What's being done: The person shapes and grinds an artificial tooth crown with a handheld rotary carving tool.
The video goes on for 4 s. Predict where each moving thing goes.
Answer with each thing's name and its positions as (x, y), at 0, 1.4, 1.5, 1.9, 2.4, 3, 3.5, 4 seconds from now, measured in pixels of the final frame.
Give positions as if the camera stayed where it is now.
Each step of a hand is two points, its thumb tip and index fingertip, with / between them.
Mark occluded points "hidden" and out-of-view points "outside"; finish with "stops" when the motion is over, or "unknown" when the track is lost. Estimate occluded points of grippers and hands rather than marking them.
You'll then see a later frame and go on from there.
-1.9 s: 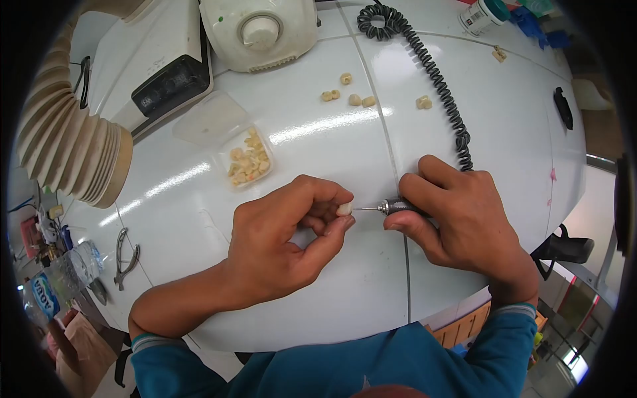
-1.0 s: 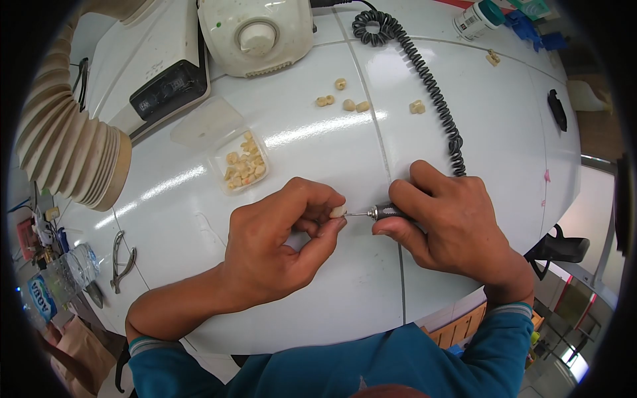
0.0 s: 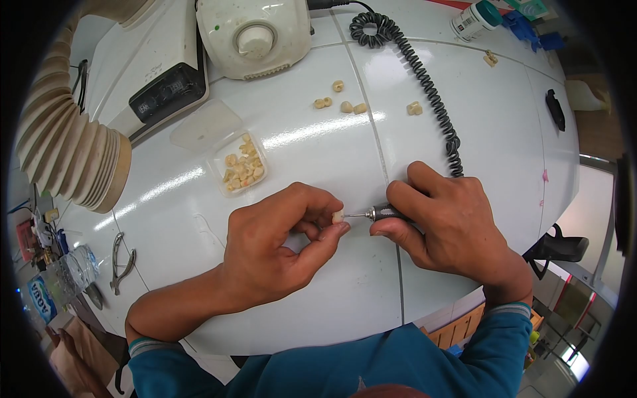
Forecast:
rotary carving handpiece with coiled cord: (385, 212) (394, 200) (395, 199) (392, 203) (388, 204) stops
right hand: (373, 232)/(402, 208) (381, 215)/(413, 203) (383, 214)/(415, 203) (379, 215)/(415, 205) (376, 217)/(410, 205) stops

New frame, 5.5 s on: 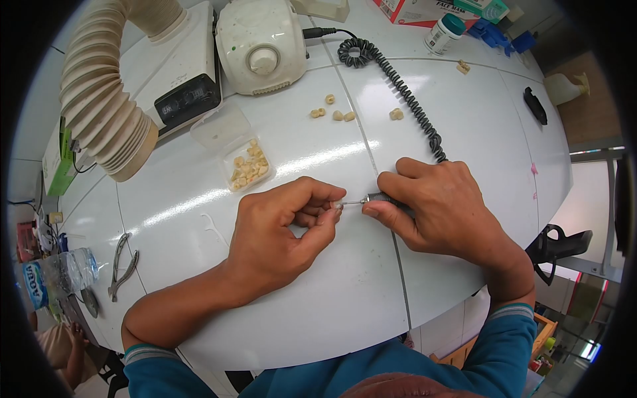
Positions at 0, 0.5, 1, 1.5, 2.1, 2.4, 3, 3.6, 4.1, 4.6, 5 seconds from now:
rotary carving handpiece with coiled cord: (380, 199) (379, 201) (380, 199) (379, 200) (378, 200) (379, 201) (380, 199) (384, 192) (396, 166) (396, 168) (398, 162)
left hand: (329, 211)/(336, 196) (330, 212)/(337, 196) (330, 212)/(337, 196) (331, 212)/(337, 198) (332, 213)/(336, 197) (334, 213)/(338, 198) (333, 213)/(337, 197) (331, 213)/(330, 198) (326, 231)/(350, 222) (325, 232)/(353, 224) (326, 214)/(339, 192)
right hand: (368, 209)/(396, 200) (367, 211)/(395, 200) (368, 212)/(395, 200) (368, 211)/(395, 201) (368, 211)/(394, 200) (368, 213)/(395, 200) (371, 210)/(397, 201) (373, 200)/(402, 196) (385, 170)/(410, 178) stops

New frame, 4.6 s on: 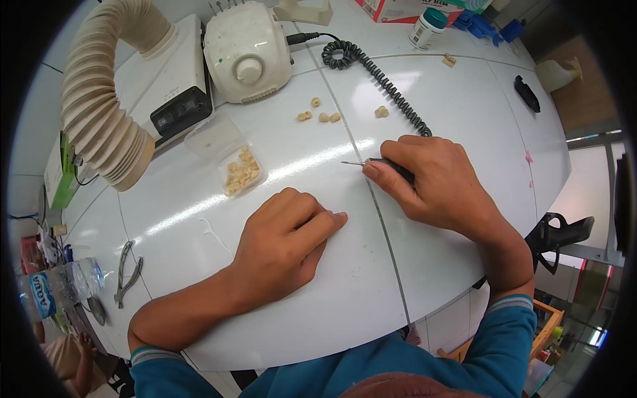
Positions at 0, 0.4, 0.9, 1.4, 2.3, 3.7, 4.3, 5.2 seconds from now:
rotary carving handpiece with coiled cord: (382, 164) (383, 158) (372, 191) (367, 194) stops
left hand: (317, 230)/(342, 220) (315, 212)/(326, 191) (318, 213)/(325, 189) (324, 212)/(318, 194) (325, 214)/(318, 197) stops
right hand: (369, 169)/(398, 174) (369, 166)/(398, 169) (359, 206)/(388, 190) (352, 208)/(385, 192) stops

